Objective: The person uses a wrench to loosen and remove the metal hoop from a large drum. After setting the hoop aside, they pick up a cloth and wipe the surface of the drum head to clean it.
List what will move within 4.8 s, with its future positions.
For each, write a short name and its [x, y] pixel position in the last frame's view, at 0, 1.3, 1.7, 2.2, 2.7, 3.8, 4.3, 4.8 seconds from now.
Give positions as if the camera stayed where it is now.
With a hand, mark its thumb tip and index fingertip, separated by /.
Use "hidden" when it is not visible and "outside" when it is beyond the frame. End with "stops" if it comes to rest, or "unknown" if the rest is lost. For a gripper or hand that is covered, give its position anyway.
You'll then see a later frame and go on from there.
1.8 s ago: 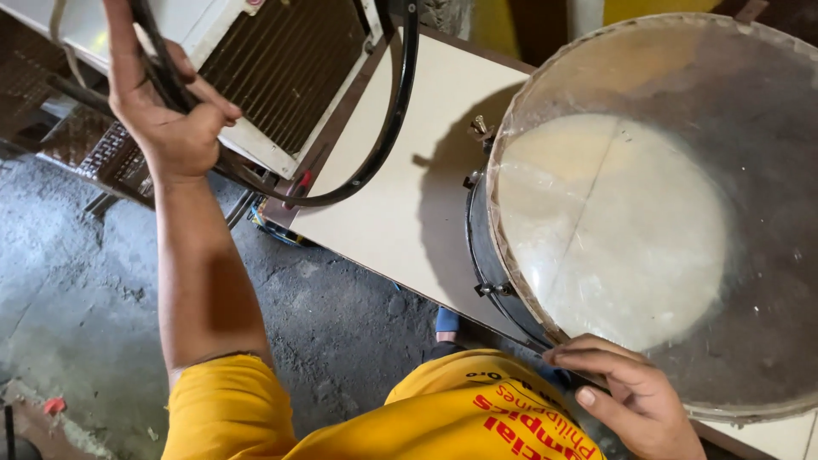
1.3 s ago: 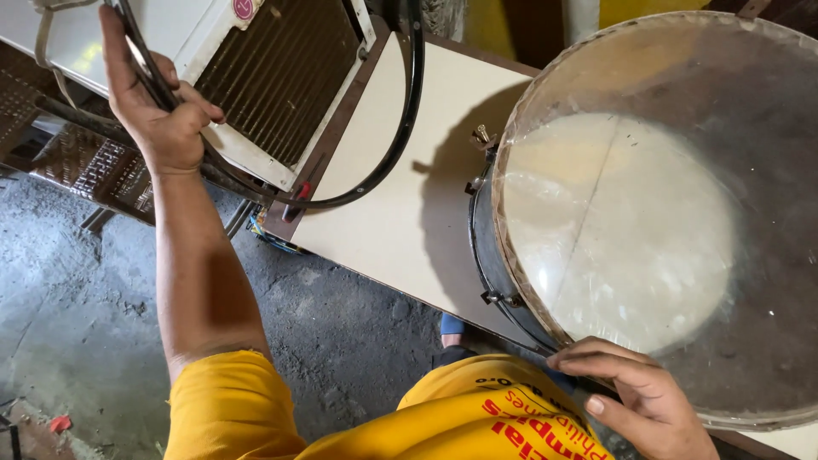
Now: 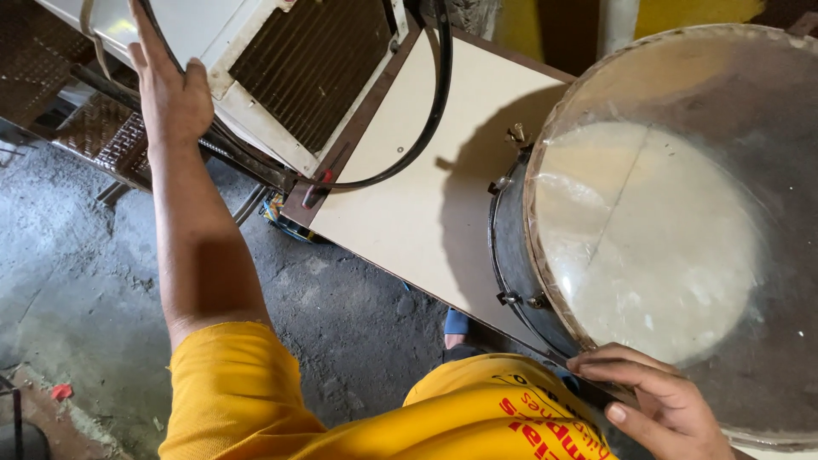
black metal drum hoop: [294, 54] [354, 69] stops
left hand: [188, 68]/[128, 2] [404, 145]/[404, 138] [406, 144]/[400, 144] [406, 155]/[393, 151] [382, 114]/[380, 103] outside [701, 368]/[695, 340] [596, 309]/[543, 284]
right hand: [607, 404]/[582, 369] outside/[647, 387] [679, 424]/[658, 383] [674, 411]/[647, 376] [716, 435]/[679, 395] outside outside outside

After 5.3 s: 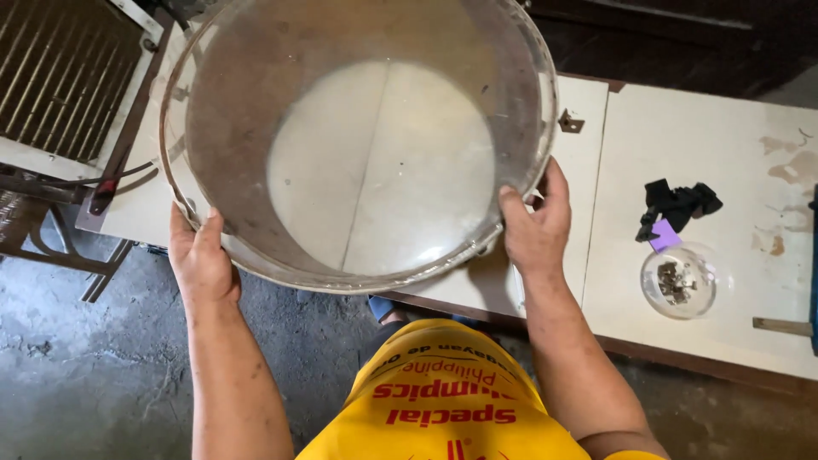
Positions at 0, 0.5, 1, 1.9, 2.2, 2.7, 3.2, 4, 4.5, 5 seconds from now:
clear plastic drum head: [358, 115] [360, 117] [364, 115] [380, 122] stops
purple patterned cloth: hidden hidden hidden [293, 198] [293, 198] [376, 227] [250, 38] [375, 29] outside [422, 208]
left hand: [215, 206]/[180, 182] [221, 216]/[178, 188] [233, 212]/[189, 189] [241, 240]/[207, 226] [248, 270]/[216, 252] [217, 186]/[178, 161] [210, 187]/[182, 164] [216, 193]/[180, 162] [209, 194]/[180, 165] [216, 192]/[180, 164]
right hand: [498, 193]/[537, 149] [511, 198]/[541, 159] [522, 186]/[548, 155] [528, 201]/[544, 172] [343, 194]/[328, 153] [369, 268]/[356, 236] [254, 82]/[244, 54] [365, 56]/[353, 40] [372, 18]/[365, 2] [406, 236]/[415, 208]

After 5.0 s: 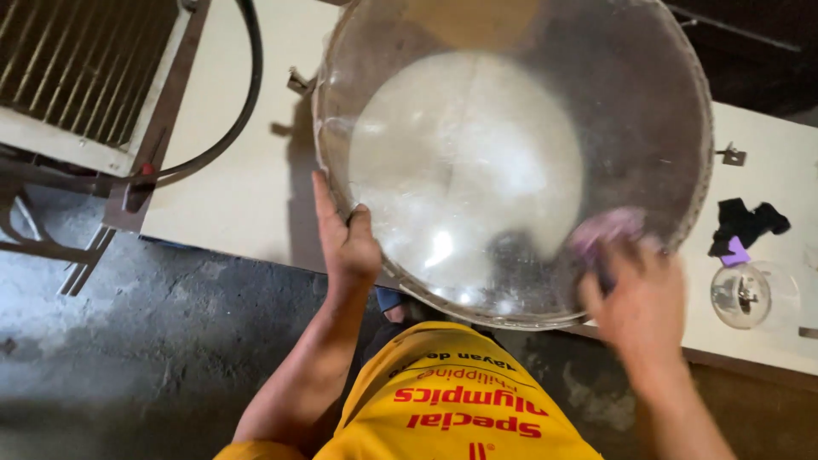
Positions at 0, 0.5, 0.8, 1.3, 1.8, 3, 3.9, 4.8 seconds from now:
clear plastic drum head: [511, 138] [511, 138] [511, 138] [511, 138] [517, 136] [525, 133] [497, 151] [480, 175]
purple patterned cloth: [611, 240] [370, 129] [486, 2] [642, 228] [683, 328] [712, 261] [679, 255] [675, 262]
left hand: [361, 209]/[313, 172] [356, 212]/[316, 177] [354, 214]/[312, 177] [360, 216]/[317, 178] [366, 219]/[316, 173] [367, 206]/[339, 151] [456, 52]/[418, 50] outside
right hand: [590, 268]/[599, 239] [377, 160]/[361, 142] [489, 2]/[490, 3] [629, 255]/[636, 239] [677, 315]/[676, 301] [717, 249]/[737, 265] [687, 255]/[690, 243] [681, 262]/[692, 247]

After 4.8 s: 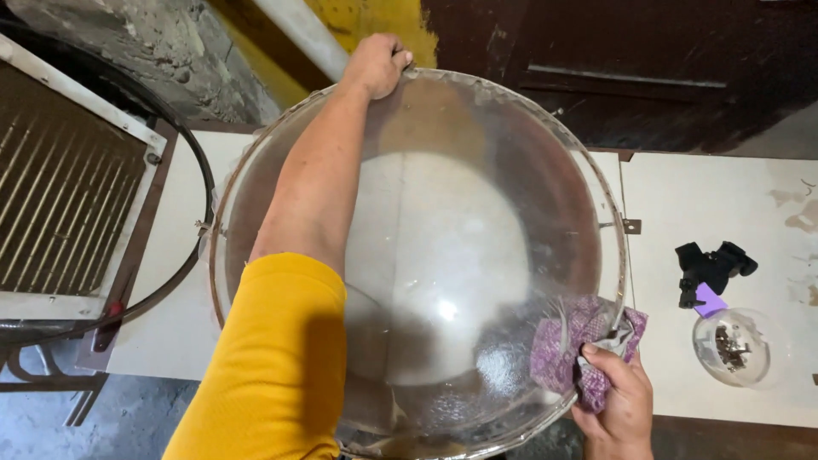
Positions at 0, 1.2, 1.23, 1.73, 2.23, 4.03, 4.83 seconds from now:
clear plastic drum head: [417, 266] [446, 233] [447, 230] [364, 190] outside [142, 404] outside
purple patterned cloth: [584, 348] [572, 378] [574, 380] [552, 369] [374, 221] hidden [419, 290]
left hand: [409, 54]/[401, 65] [286, 124]/[257, 94] [280, 127]/[247, 93] outside outside outside outside
right hand: [586, 349]/[596, 331] [576, 375]/[579, 343] [577, 376]/[581, 341] [571, 372]/[567, 329] [347, 217]/[356, 171] [407, 140]/[400, 95] [416, 285]/[401, 257]

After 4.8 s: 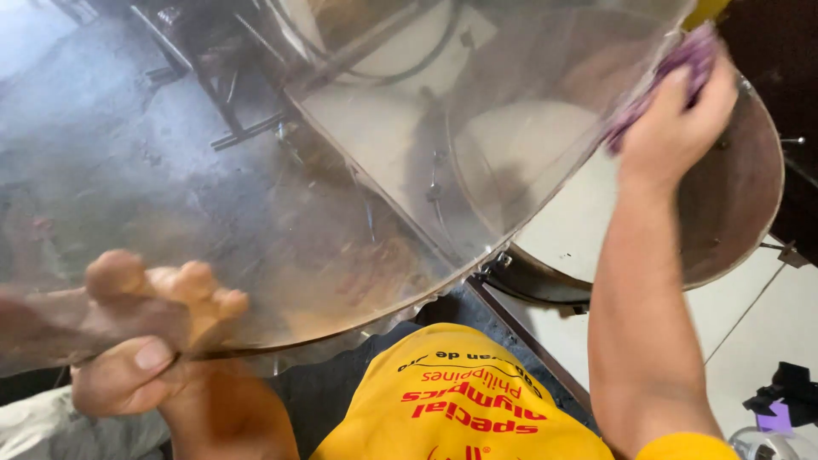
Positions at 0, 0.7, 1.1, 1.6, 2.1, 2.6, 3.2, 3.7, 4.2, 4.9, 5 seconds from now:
clear plastic drum head: [300, 109] [305, 156] [183, 322] [173, 259] [367, 138] [575, 153] [573, 162] [571, 129] stops
purple patterned cloth: [667, 87] [478, 233] [325, 347] [311, 355] [480, 252] [584, 189] [554, 179] [686, 119] [447, 144] [637, 109] [557, 87]
left hand: [158, 349]/[122, 261] [196, 267]/[175, 264] [128, 445]/[177, 325] outside/[38, 406] [313, 340]/[278, 191] [423, 207]/[474, 135] [432, 162]/[452, 152] [429, 137]/[416, 105] [420, 130]/[416, 107] [419, 136]/[413, 99] [420, 136]/[415, 99]
right hand: [675, 76]/[682, 50] [471, 261]/[474, 219] [331, 364]/[314, 373] [301, 390]/[297, 380] unknown

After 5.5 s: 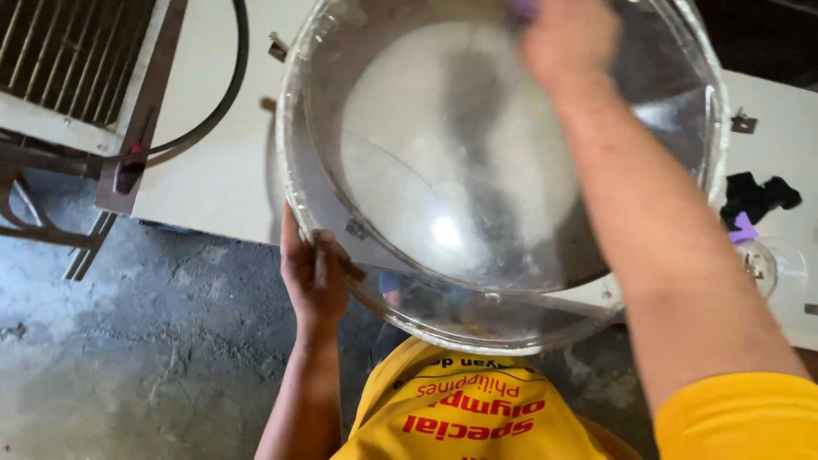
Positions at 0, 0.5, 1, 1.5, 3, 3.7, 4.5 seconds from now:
clear plastic drum head: [501, 134] [508, 140] [502, 142] [524, 138] [549, 50] [596, 32] [560, 24]
purple patterned cloth: [527, 10] [610, 256] [729, 248] [732, 236] [780, 278] outside [775, 205]
left hand: [323, 234]/[299, 190] [326, 242]/[302, 196] [328, 235]/[301, 203] [327, 236]/[302, 203] [296, 258]/[251, 220] [230, 289]/[151, 264] outside/[29, 322]
right hand: [542, 27]/[540, 18] [601, 282]/[602, 256] [771, 200]/[763, 233] [723, 201]/[733, 187] [816, 241]/[812, 213] outside outside

